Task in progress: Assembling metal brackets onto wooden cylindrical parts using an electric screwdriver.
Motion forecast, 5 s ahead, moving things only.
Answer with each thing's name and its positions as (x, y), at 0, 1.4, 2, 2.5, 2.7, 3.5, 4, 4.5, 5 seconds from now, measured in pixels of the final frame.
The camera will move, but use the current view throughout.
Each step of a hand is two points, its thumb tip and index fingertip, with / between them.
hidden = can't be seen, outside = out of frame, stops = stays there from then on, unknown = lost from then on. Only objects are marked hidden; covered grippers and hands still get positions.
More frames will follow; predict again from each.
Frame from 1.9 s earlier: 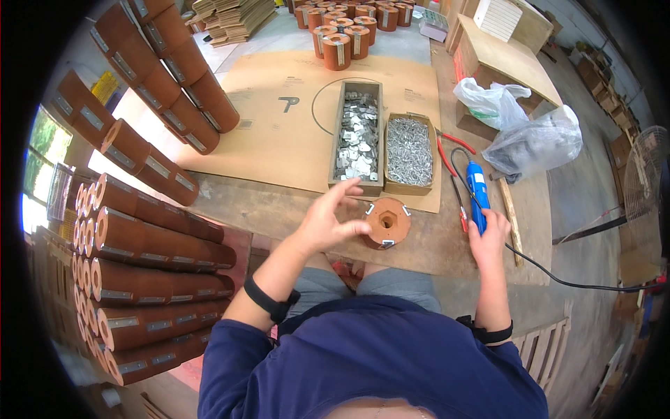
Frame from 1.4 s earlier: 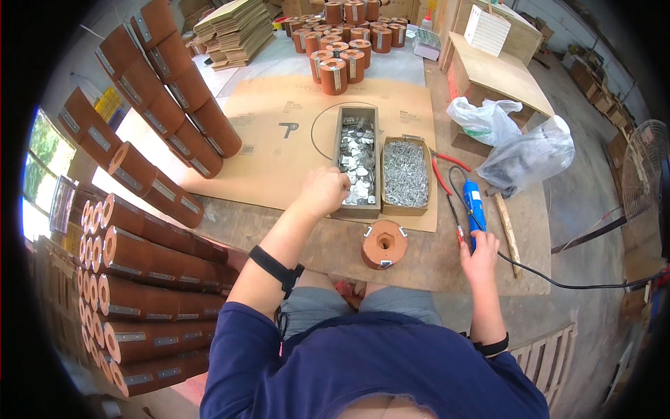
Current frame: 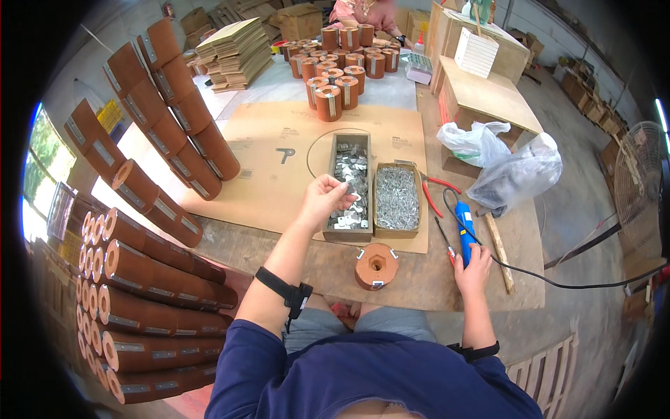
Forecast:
small metal bracket: (349, 191) (359, 212) (368, 242) (375, 269) (378, 279) stops
left hand: (345, 182)/(342, 186) (354, 214)/(356, 213) (379, 282)/(378, 276) (381, 294)/(381, 273) (377, 293)/(379, 269) (376, 289)/(378, 273) (374, 289)/(378, 274) (376, 291)/(376, 268) (387, 215)/(389, 206)

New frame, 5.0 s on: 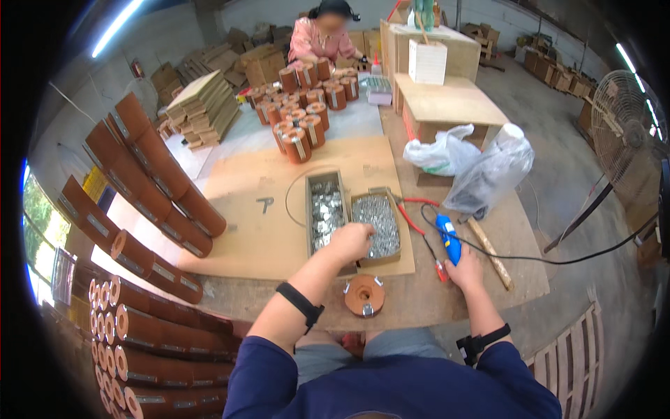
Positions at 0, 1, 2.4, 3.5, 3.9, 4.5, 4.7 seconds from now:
blue electric screwdriver: (450, 241) (447, 240) (452, 239) (477, 281) (475, 283) (473, 283) (460, 274)
small metal screw: hidden hidden (324, 315) (388, 325) (390, 326) (395, 324) (391, 307)
left hand: (369, 244)/(370, 235) (370, 246)/(366, 244) (330, 322)/(330, 314) (372, 340)/(377, 338) (371, 337)/(377, 336) (376, 334)/(382, 335) (376, 321)/(376, 314)
right hand: (447, 263)/(464, 247) (443, 265)/(460, 250) (445, 262)/(460, 247) (469, 293)/(469, 234) (468, 297)/(468, 236) (463, 308)/(457, 228) (430, 298)/(438, 211)

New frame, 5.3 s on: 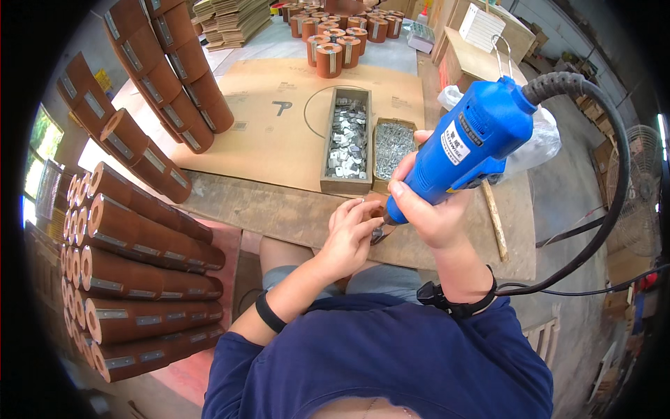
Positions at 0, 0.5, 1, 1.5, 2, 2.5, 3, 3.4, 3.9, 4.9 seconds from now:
blue electric screwdriver: (455, 152) (452, 160) (453, 160) (441, 152) (438, 146) (436, 146) (476, 162) (485, 196) (477, 212) (479, 210)
left hand: (367, 235)/(382, 220) (367, 236)/(380, 221) (368, 240)/(380, 222) (383, 243)/(381, 217) (381, 242)/(378, 222) (380, 240)/(377, 223) (381, 240)/(378, 216) (378, 242)/(378, 221) (385, 240)/(385, 218) (379, 236)/(378, 209)
right hand: (394, 185)/(421, 132) (392, 191)/(417, 140) (390, 191)/(416, 138) (386, 188)/(406, 144) (383, 183)/(404, 140) (383, 182)/(402, 140) (417, 186)/(437, 136) (455, 201)/(473, 177) (447, 213)/(469, 191) (452, 211)/(474, 191)

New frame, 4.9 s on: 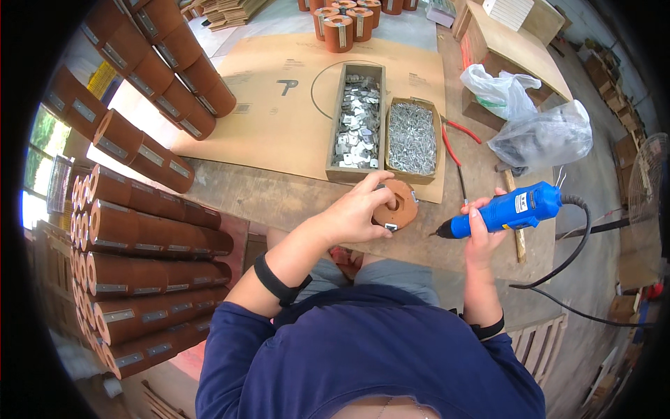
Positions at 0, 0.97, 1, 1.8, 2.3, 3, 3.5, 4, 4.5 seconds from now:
small metal bracket: hidden (373, 165) (379, 167) (392, 225) (391, 225) (398, 226) stops
left hand: (389, 232)/(390, 204) (372, 157)/(368, 153) (377, 161)/(372, 157) (384, 220)/(393, 211) (384, 234)/(392, 217) (396, 236)/(396, 214) (394, 235)/(395, 218) (394, 236)/(394, 218) (406, 207)/(402, 169)

